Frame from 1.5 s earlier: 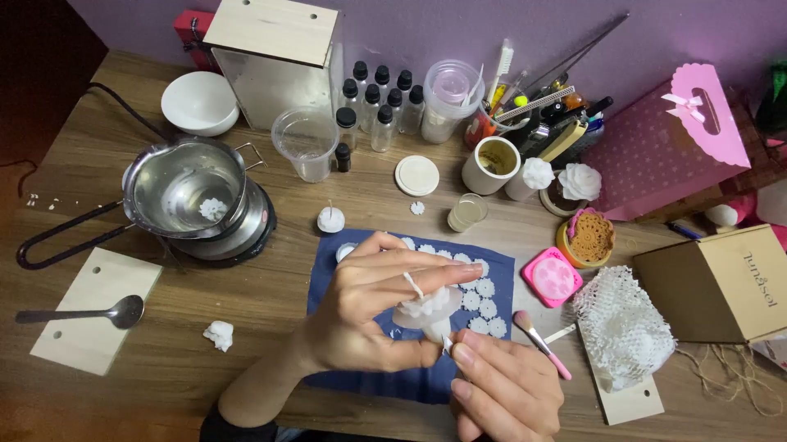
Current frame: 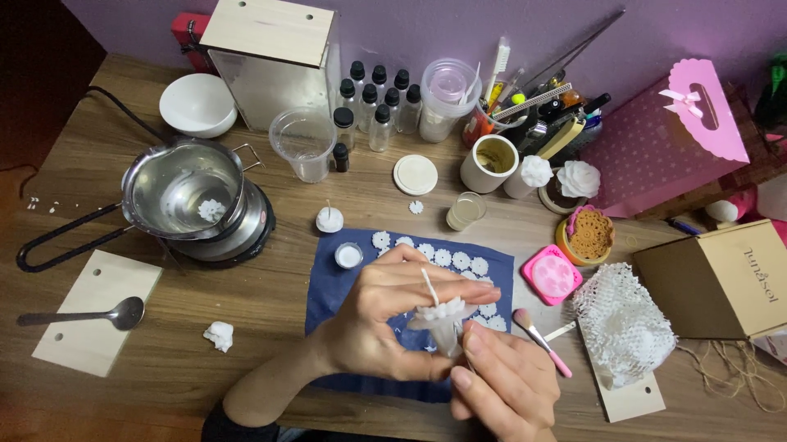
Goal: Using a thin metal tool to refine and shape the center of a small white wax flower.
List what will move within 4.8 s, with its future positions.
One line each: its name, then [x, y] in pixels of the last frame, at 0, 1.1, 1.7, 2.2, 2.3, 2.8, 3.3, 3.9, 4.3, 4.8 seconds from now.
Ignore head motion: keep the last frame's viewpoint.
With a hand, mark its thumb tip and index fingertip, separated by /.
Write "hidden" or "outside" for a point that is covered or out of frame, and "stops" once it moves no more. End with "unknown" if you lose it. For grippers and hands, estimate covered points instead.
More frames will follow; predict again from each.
white wax flower candle with wick: [443, 322] [420, 307] [421, 309] [423, 311] [423, 312] [426, 317] [429, 319] [437, 324] [440, 326] [421, 292]
thin metal sculpting tool: [472, 368] [471, 386] [468, 386] [467, 385] [467, 385] [470, 387] [472, 387] [473, 381] [472, 382] [467, 373]
left hand: [473, 358]/[487, 294] [435, 328]/[459, 272] [447, 333]/[460, 271] [444, 332]/[459, 273] [442, 333]/[459, 274] [451, 343]/[462, 279] [455, 345]/[465, 281] [463, 362]/[473, 290] [464, 376]/[481, 297] [448, 325]/[463, 257]
right hand: [454, 408]/[464, 373] [471, 429]/[472, 400] [468, 404]/[460, 370] [461, 414]/[466, 393] [463, 420]/[467, 395] [468, 407]/[468, 384] [465, 417]/[471, 397] [463, 421]/[475, 389] [450, 400]/[472, 396] [456, 411]/[474, 384]

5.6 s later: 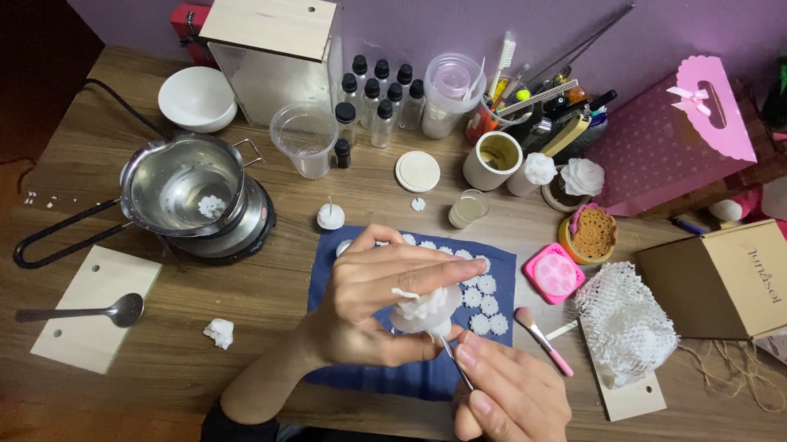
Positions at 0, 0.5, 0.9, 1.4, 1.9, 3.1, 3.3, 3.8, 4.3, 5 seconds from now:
white wax flower candle with wick: [428, 309] [429, 308] [431, 310] [434, 311] [437, 311] [444, 320] [445, 320] [450, 322] [450, 309] [425, 282]
thin metal sculpting tool: [470, 384] [470, 382] [473, 383] [474, 383] [476, 380] [477, 380] [478, 380] [480, 378] [491, 372] [485, 382]
left hand: [458, 333]/[474, 270] [459, 330]/[473, 269] [459, 329]/[477, 271] [460, 335]/[479, 273] [464, 335]/[481, 274] [471, 337]/[491, 285] [475, 339]/[490, 285] [484, 356]/[497, 290] [480, 341]/[491, 281] [459, 287]/[456, 238]
right hand: [461, 421]/[478, 397] [461, 422]/[480, 392] [460, 420]/[482, 393] [461, 419]/[484, 392] [461, 414]/[484, 387] [462, 419]/[487, 390] [462, 416]/[489, 391] [458, 412]/[486, 391] [474, 416]/[490, 344] [474, 432]/[443, 359]

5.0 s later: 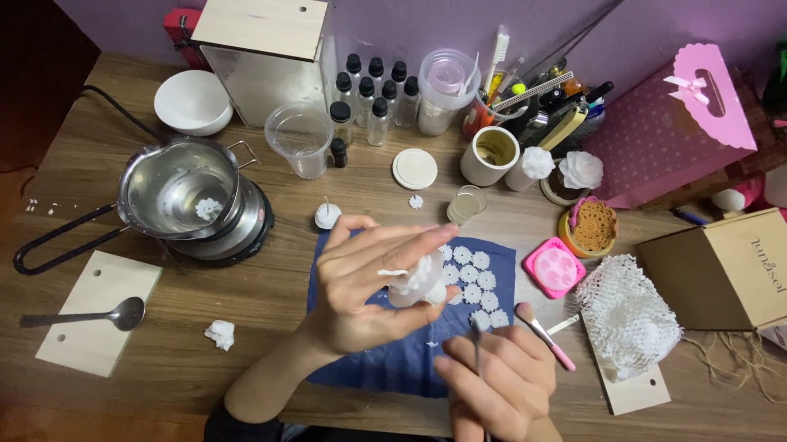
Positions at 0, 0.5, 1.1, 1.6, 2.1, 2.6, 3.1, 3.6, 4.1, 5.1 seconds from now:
white wax flower candle with wick: [418, 281] [421, 285] [423, 296] [423, 299] [419, 299] [425, 306] [432, 310] [444, 316] [442, 303] [441, 311]
thin metal sculpting tool: [481, 381] [464, 378] [471, 381] [471, 387] [476, 393] [478, 394] [483, 394] [487, 392] [497, 392] [489, 393]
left hand: [453, 286]/[448, 237] [450, 288]/[450, 240] [451, 303]/[458, 254] [447, 289]/[458, 260] [452, 306]/[463, 255] [440, 318]/[469, 269] [442, 324]/[478, 276] [459, 329]/[491, 282] [475, 325]/[488, 272] [445, 330]/[487, 284]
right hand: [469, 432]/[439, 358] [453, 398]/[429, 338] [460, 385]/[446, 342] [447, 393]/[439, 342] [467, 413]/[442, 372] [475, 415]/[442, 372] [474, 419]/[440, 371] [480, 407]/[444, 369] [498, 398]/[464, 383] [485, 398]/[460, 379]

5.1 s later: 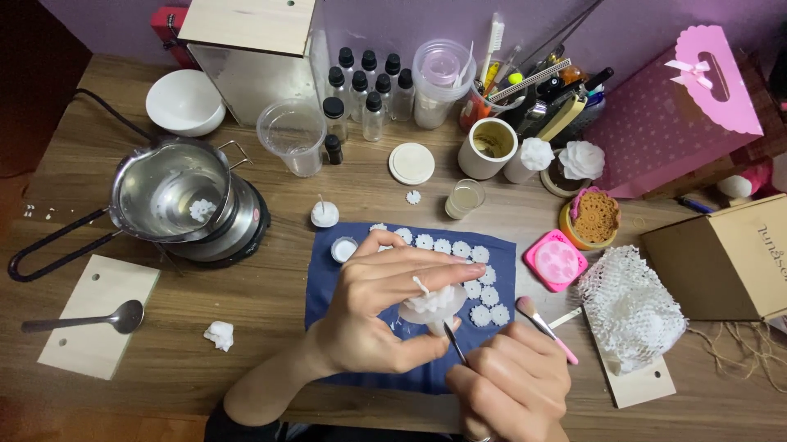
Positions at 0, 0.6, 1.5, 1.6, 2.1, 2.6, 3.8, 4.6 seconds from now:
white wax flower candle with wick: [433, 306] [443, 303] [424, 318] [425, 317] [428, 324] [432, 326] [438, 327] [411, 312]
thin metal sculpting tool: [481, 388] [497, 396] [480, 399] [482, 399] [486, 397] [491, 397] [480, 395] [464, 389]
left hand: [438, 324]/[478, 277] [475, 337]/[493, 275] [461, 348]/[478, 294] [463, 348]/[480, 293] [471, 344]/[485, 303] [473, 344]/[487, 302] [473, 351]/[493, 310] [458, 326]/[463, 297]
right hand: [476, 393]/[453, 374] [480, 391]/[461, 369] [472, 405]/[458, 406] [472, 403]/[461, 406] [485, 406]/[464, 400] [485, 402]/[464, 393] [469, 395]/[450, 382] [447, 424]/[439, 389]

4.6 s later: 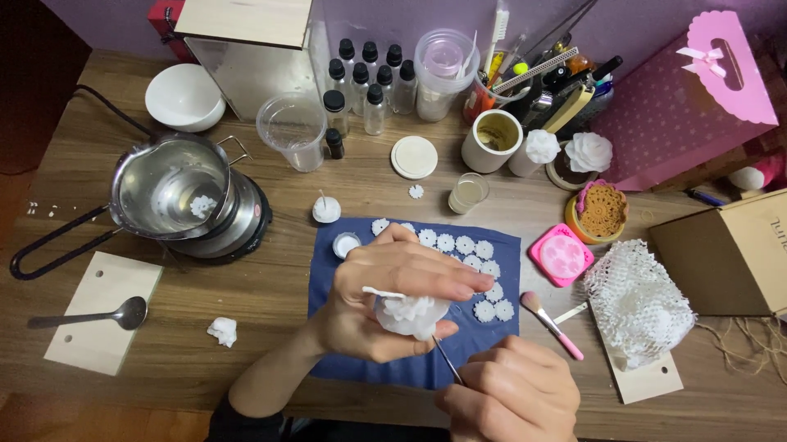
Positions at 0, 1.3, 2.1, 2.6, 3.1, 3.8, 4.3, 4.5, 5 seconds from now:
white wax flower candle with wick: [413, 313] [431, 329] [439, 322] [431, 303] [410, 255] [412, 254] [418, 272] [418, 280] [420, 279]
thin metal sculpting tool: [467, 392] [475, 395] [478, 389] [501, 388] [505, 364] [504, 360] [489, 367] stops
left hand: [461, 327]/[467, 298] [478, 335]/[493, 305] [488, 332]/[499, 296] [479, 331]/[489, 278] [450, 280]/[457, 239] [411, 276]/[409, 234] [416, 301]/[401, 260] [415, 306]/[406, 265] [417, 305]/[411, 265]
right hand: [450, 429]/[442, 391] [460, 417]/[443, 391] [454, 379]/[443, 371] [475, 383]/[480, 390] [489, 359]/[467, 311] [475, 342]/[469, 301] [463, 335]/[461, 317] [460, 344]/[459, 328] [468, 342]/[461, 327]

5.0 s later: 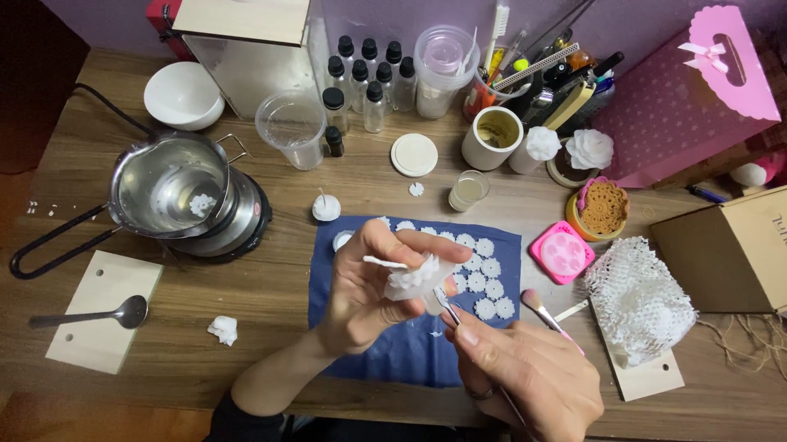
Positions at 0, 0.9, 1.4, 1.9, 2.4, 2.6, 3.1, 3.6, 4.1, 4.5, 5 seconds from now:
white wax flower candle with wick: [419, 280] [398, 268] [411, 273] [417, 290] [422, 264] [420, 268] [421, 275] [420, 279] [420, 279] [404, 270] [430, 259]
thin metal sculpting tool: [492, 373] [511, 373] [530, 376] [509, 382] [492, 378] [491, 380] [491, 383] [490, 385] [487, 385] [482, 386] [562, 376]
left hand: [417, 307]/[411, 265] [376, 281]/[397, 252] [395, 291]/[406, 256] [411, 326]/[431, 211] [407, 288]/[432, 222] [408, 295]/[425, 227] [414, 309]/[425, 239] [416, 314]/[425, 245] [420, 315]/[421, 251] [392, 301]/[408, 238] [410, 269]/[426, 206]
right hand: [469, 343]/[461, 328] [478, 355]/[465, 341] [505, 368]/[500, 327] [491, 377]/[480, 345] [470, 364]/[476, 345] [477, 384]/[474, 359] [477, 381]/[455, 350] [471, 398]/[450, 348] [468, 394]/[446, 345] [456, 379]/[477, 368] [520, 366]/[509, 350]

